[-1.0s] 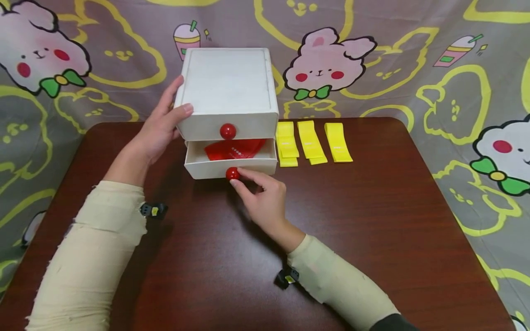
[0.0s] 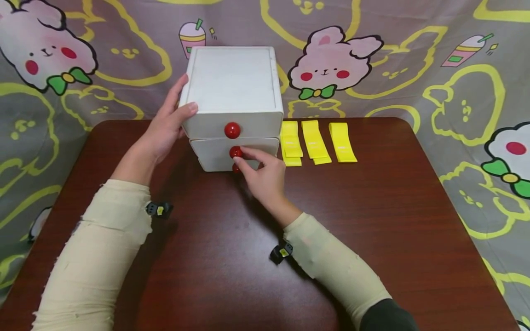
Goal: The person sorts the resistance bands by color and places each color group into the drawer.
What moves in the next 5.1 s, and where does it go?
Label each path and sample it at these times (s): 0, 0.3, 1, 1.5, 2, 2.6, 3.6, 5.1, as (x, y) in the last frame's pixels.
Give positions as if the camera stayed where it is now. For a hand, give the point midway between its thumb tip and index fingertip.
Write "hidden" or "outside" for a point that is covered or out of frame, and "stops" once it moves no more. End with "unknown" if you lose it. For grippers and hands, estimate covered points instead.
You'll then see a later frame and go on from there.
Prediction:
white drawer with red knob: (229, 165) (229, 165) (229, 165) (237, 165) (237, 165) (237, 165) (238, 177) (237, 194)
right hand: (236, 152) (237, 152) (236, 169) (237, 168) (237, 168) (236, 168) (237, 194) (237, 233)

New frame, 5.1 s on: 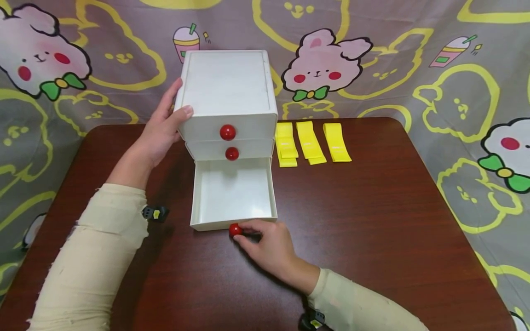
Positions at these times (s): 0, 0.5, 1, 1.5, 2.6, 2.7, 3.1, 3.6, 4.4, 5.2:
yellow resistance band: (286, 144) (286, 144) (286, 144) (286, 144) (286, 144) (286, 144) (286, 144) (286, 145) (289, 145) (304, 146)
right hand: (234, 234) (250, 228) (276, 190) (292, 143) (286, 122) (286, 123) (284, 127) (286, 128) (297, 131) (323, 135)

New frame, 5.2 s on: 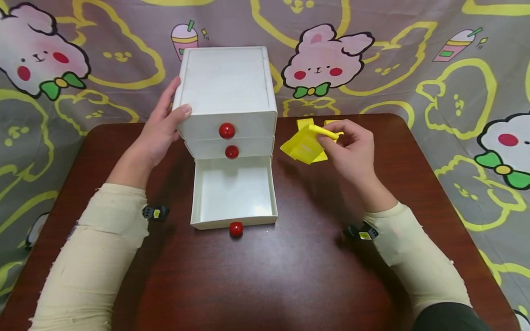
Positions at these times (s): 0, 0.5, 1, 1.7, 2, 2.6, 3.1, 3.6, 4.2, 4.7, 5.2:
yellow resistance band: (304, 144) (284, 157) (235, 187) (233, 197) (238, 196) (242, 190) stops
yellow resistance band: (306, 123) (306, 123) (306, 123) (306, 123) (306, 123) (306, 123) (306, 123) (306, 123) (310, 141) stops
right hand: (323, 133) (307, 144) (245, 178) (238, 184) (246, 178) (264, 169) (296, 154) (307, 128) (305, 119) (307, 124) (312, 132)

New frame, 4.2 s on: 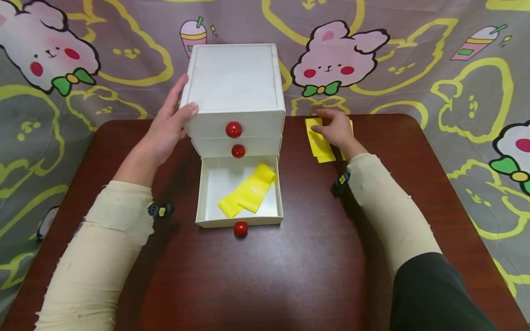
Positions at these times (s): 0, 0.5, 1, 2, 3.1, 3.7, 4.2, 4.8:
yellow resistance band: (319, 142) (319, 142) (320, 145) (328, 155) (278, 181) (230, 193) (229, 197) (235, 196)
right hand: (314, 118) (316, 123) (321, 132) (343, 144) (303, 166) (239, 184) (234, 182) (243, 176)

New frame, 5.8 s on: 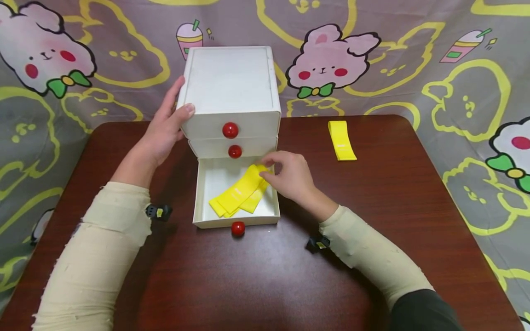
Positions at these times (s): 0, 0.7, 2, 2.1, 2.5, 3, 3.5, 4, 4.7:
yellow resistance band: (341, 141) (341, 141) (341, 141) (341, 141) (341, 140) (341, 141) (344, 141) (340, 141) (309, 145)
right hand: (260, 168) (305, 154) (344, 120) (343, 120) (341, 122) (344, 129) (353, 130) (356, 131) (329, 137)

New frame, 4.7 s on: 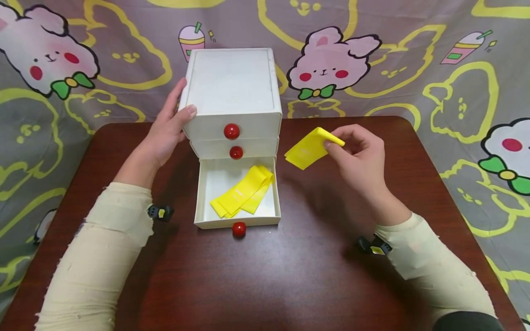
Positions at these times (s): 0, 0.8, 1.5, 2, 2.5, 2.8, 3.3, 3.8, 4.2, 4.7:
yellow resistance band: (310, 148) (242, 181) (227, 196) (233, 194) (241, 190) stops
right hand: (330, 138) (252, 170) (234, 182) (246, 177) (262, 179) (259, 201) (244, 230) (238, 233) (237, 233) (236, 226)

